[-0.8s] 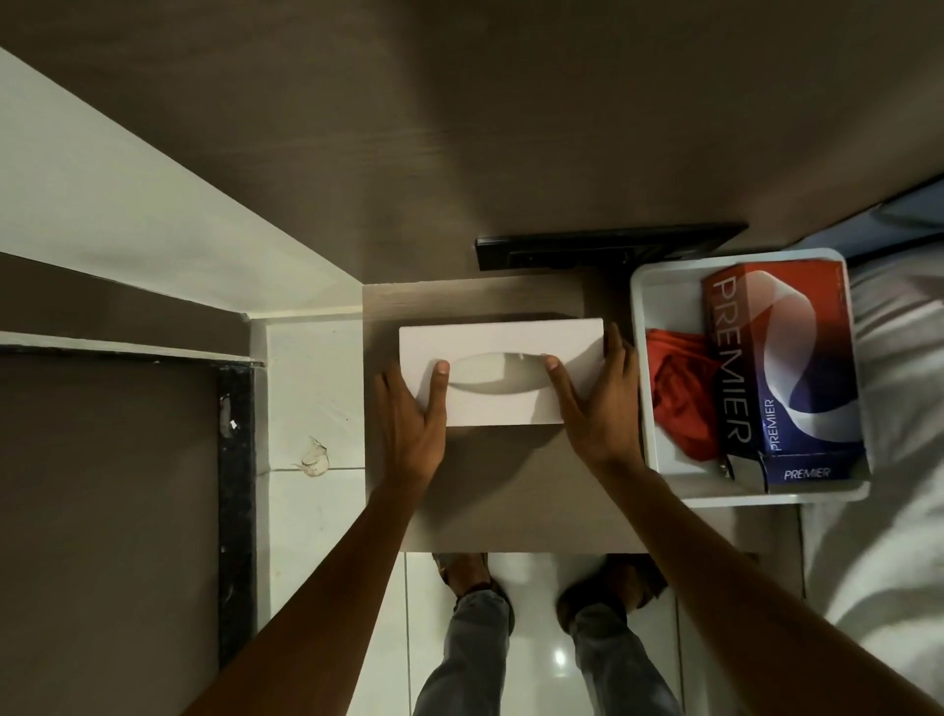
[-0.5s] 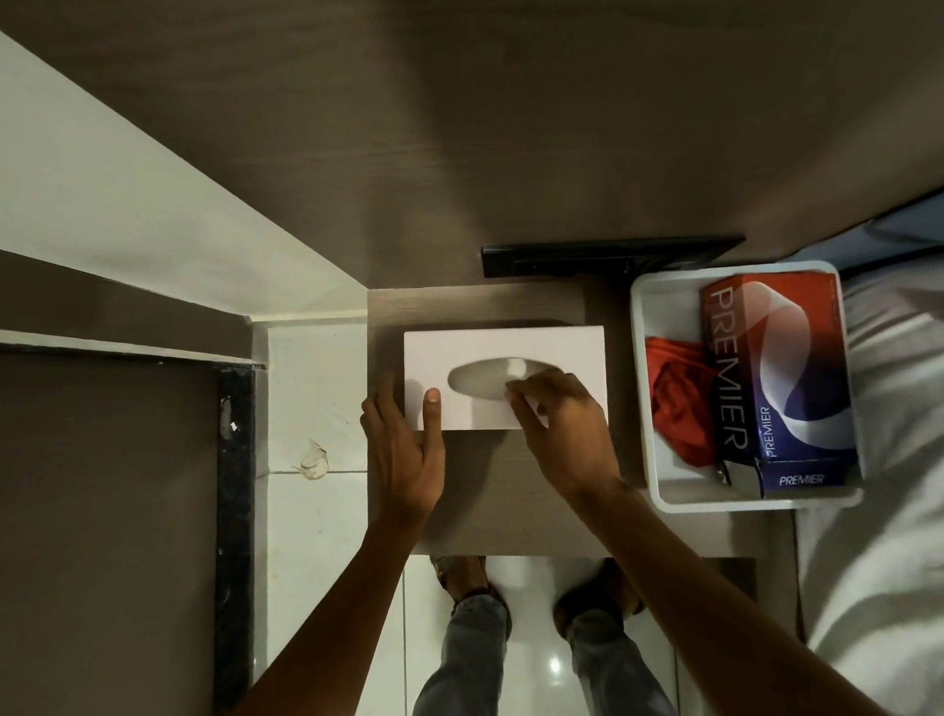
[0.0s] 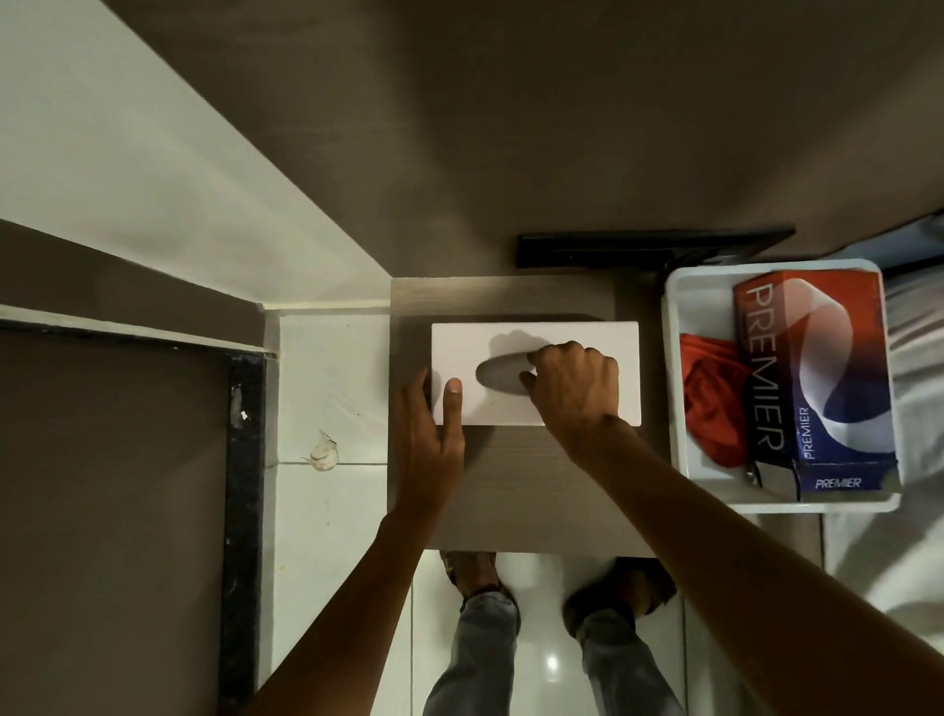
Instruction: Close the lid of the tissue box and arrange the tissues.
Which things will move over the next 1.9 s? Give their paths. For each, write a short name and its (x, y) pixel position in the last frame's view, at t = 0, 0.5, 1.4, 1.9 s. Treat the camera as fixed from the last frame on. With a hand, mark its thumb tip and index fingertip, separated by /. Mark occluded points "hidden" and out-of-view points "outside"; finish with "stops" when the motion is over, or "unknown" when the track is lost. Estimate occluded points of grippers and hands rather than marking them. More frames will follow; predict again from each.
right hand: (527, 370)/(542, 360) (531, 387)/(527, 358) (541, 365)/(541, 362) (535, 412)/(543, 393)

